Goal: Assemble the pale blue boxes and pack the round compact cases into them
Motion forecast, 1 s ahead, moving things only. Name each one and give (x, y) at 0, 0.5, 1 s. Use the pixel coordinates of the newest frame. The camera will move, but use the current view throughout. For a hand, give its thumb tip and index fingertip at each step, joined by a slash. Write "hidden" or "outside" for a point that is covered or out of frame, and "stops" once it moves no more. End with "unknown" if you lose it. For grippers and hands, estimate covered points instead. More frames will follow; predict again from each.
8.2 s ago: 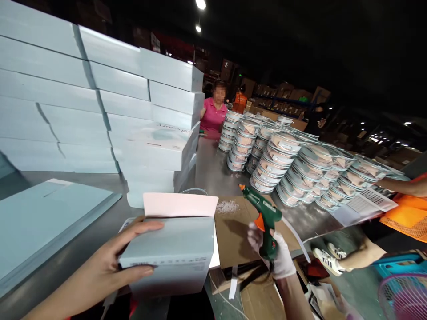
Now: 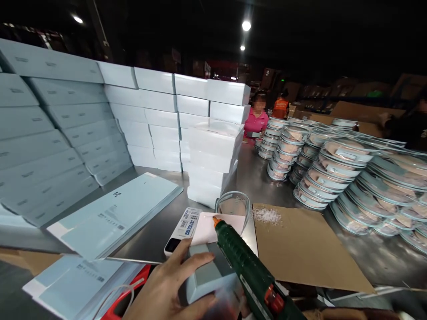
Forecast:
green hot glue gun: (252, 271) (271, 250) (289, 231)
pale blue box: (210, 271) (211, 276) (214, 284)
left hand: (203, 291)/(210, 257) (191, 291)/(197, 257) (187, 306)/(198, 268)

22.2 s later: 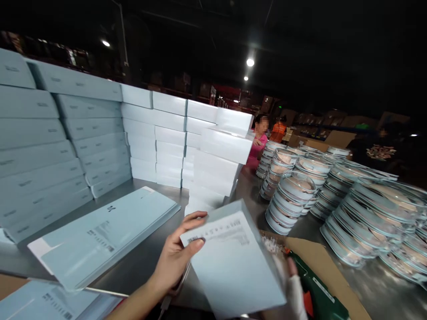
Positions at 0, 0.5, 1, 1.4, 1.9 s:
pale blue box: (216, 166) (216, 166) (216, 166) (216, 166) (264, 178)
pale blue box: (225, 145) (225, 145) (225, 145) (225, 145) (278, 157)
pale blue box: (234, 262) (277, 108) (231, 121) (231, 121) (294, 134)
stack of pale blue boxes: (208, 197) (208, 197) (208, 197) (216, 202) (244, 207)
left hand: (206, 240)/(213, 226) (178, 212)/(178, 210) (174, 182)/(179, 185) (201, 183)/(210, 193) (233, 197)/(236, 201)

